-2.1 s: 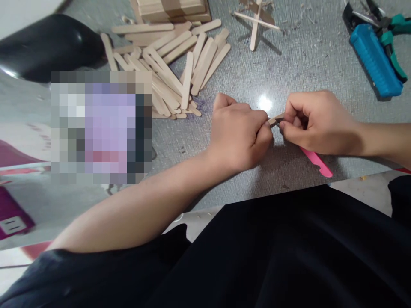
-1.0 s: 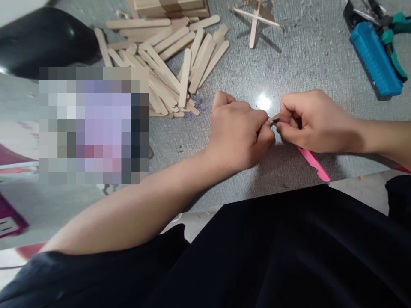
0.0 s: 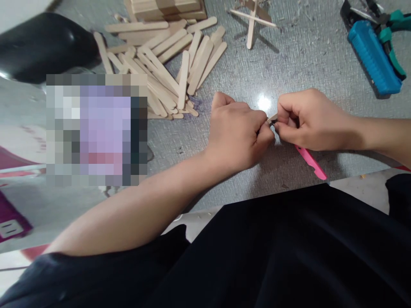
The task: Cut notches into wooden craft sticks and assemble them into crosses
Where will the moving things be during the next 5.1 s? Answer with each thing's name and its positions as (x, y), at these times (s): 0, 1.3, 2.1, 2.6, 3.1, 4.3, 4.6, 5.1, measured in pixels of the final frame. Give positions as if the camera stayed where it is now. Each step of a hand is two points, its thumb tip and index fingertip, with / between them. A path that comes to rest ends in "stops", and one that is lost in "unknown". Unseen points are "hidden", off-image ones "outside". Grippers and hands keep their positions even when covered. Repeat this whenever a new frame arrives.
wooden craft stick: (269, 121) (271, 102) (274, 109) (272, 107) (274, 121) (276, 121) (280, 124) (276, 117)
pink folding knife: (301, 151) (319, 104) (311, 93) stops
blue and black utility knife: (371, 51) (371, 51) (371, 51) (371, 51) (358, 39) (310, 88) (322, 67) (325, 61)
left hand: (263, 125)/(251, 137) (254, 104)/(241, 131) (264, 109)/(252, 129) (258, 101)/(259, 117) (264, 113)/(256, 126) (263, 114)/(260, 126) (270, 121)/(267, 123) (294, 174)/(297, 126)
right hand: (271, 133)/(288, 130) (289, 71)/(303, 70) (282, 114)/(282, 108) (282, 112)/(286, 108) (329, 47)/(343, 40) (294, 104)/(305, 91) (301, 84)/(308, 65) (299, 81)/(307, 67)

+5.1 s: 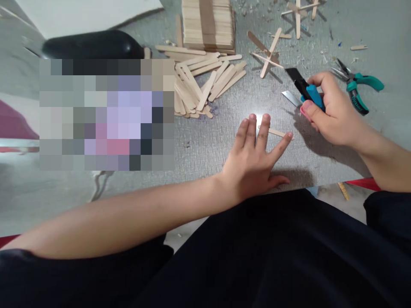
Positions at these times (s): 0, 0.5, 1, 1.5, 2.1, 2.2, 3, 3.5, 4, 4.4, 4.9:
wooden craft stick: (273, 131) (276, 133) (278, 133) (278, 132) (278, 133) (278, 133) (283, 133) (279, 133) stops
blue and black utility knife: (311, 93) (305, 129) (303, 133) (303, 134) (303, 134) (303, 134) (303, 133) (303, 136) (305, 137) (305, 137) (301, 134)
left hand: (285, 183)/(290, 139) (285, 185)/(295, 141) (285, 183)/(296, 138) (286, 183)/(297, 138) (286, 182)/(296, 138) (286, 182)/(296, 138) (291, 185)/(299, 140) (287, 182)/(294, 140) (285, 184)/(296, 140) unknown
right hand: (294, 104)/(300, 96) (295, 132)/(313, 139) (296, 136)/(309, 145) (297, 136)/(308, 145) (297, 137)/(307, 141) (297, 137)/(308, 140) (305, 139)/(312, 139) (299, 140)/(305, 142) (298, 141)/(306, 145) (299, 143)/(309, 143) (303, 140)/(309, 139)

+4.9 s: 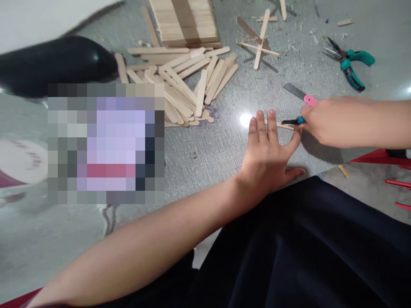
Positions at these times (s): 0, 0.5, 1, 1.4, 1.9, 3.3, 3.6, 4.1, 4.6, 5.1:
wooden craft stick: (281, 125) (278, 126) (279, 125) (280, 125) (281, 124) (287, 132) (287, 130) (284, 129) stops
blue and black utility knife: (303, 121) (305, 125) (305, 124) (304, 123) hidden (310, 110) (304, 114) (315, 132) (311, 133) (310, 132)
left hand: (299, 171)/(298, 127) (292, 173)/(295, 129) (294, 172)/(295, 129) (297, 172)/(296, 129) (297, 170)/(295, 128) (296, 165)/(286, 146) (292, 169)/(292, 138) (292, 174)/(298, 133) stops

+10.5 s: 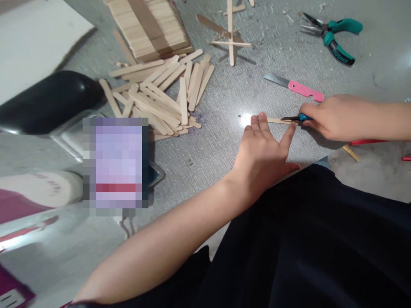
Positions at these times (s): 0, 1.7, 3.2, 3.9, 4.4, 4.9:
blue and black utility knife: (304, 117) (301, 118) (312, 115) (310, 127) (309, 127) (305, 126)
left hand: (292, 168)/(290, 123) (293, 167)/(292, 123) (287, 176)/(294, 132) (296, 177)/(296, 130) (296, 175)/(295, 130) (294, 173)/(295, 128)
right hand: (303, 123)/(306, 119) (314, 122)/(305, 123) (303, 122)/(309, 125) (306, 135)/(307, 135) (306, 133)/(312, 132) (318, 132)/(311, 128)

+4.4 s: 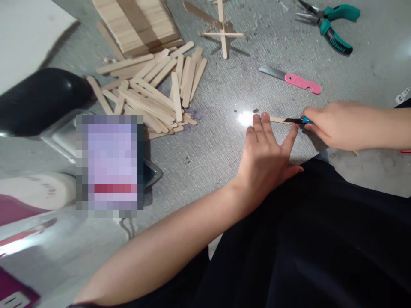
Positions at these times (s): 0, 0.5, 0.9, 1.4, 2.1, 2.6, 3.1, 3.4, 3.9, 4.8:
wooden craft stick: (279, 120) (279, 119) (278, 119) (279, 118) (279, 118) (280, 118) (278, 118) (278, 117) (268, 106) (265, 85)
blue and black utility knife: (307, 121) (303, 120) (305, 120) (310, 118) (306, 119) (303, 120) (303, 119) (312, 106) (306, 89) (291, 41)
left hand: (296, 170)/(293, 124) (294, 168)/(293, 122) (295, 169)/(291, 123) (297, 169)/(291, 122) (298, 168)/(292, 122) (298, 168)/(293, 123) (296, 168)/(291, 122) (287, 149)/(281, 118) (253, 111)/(261, 108) (240, 99)/(245, 94)
right hand: (305, 126)/(310, 126) (316, 125)/(309, 121) (302, 127)/(305, 124) (305, 125)/(308, 125) (304, 125)/(306, 122) (320, 127)/(309, 121) (301, 126)/(303, 124) (301, 112)/(299, 114) unknown

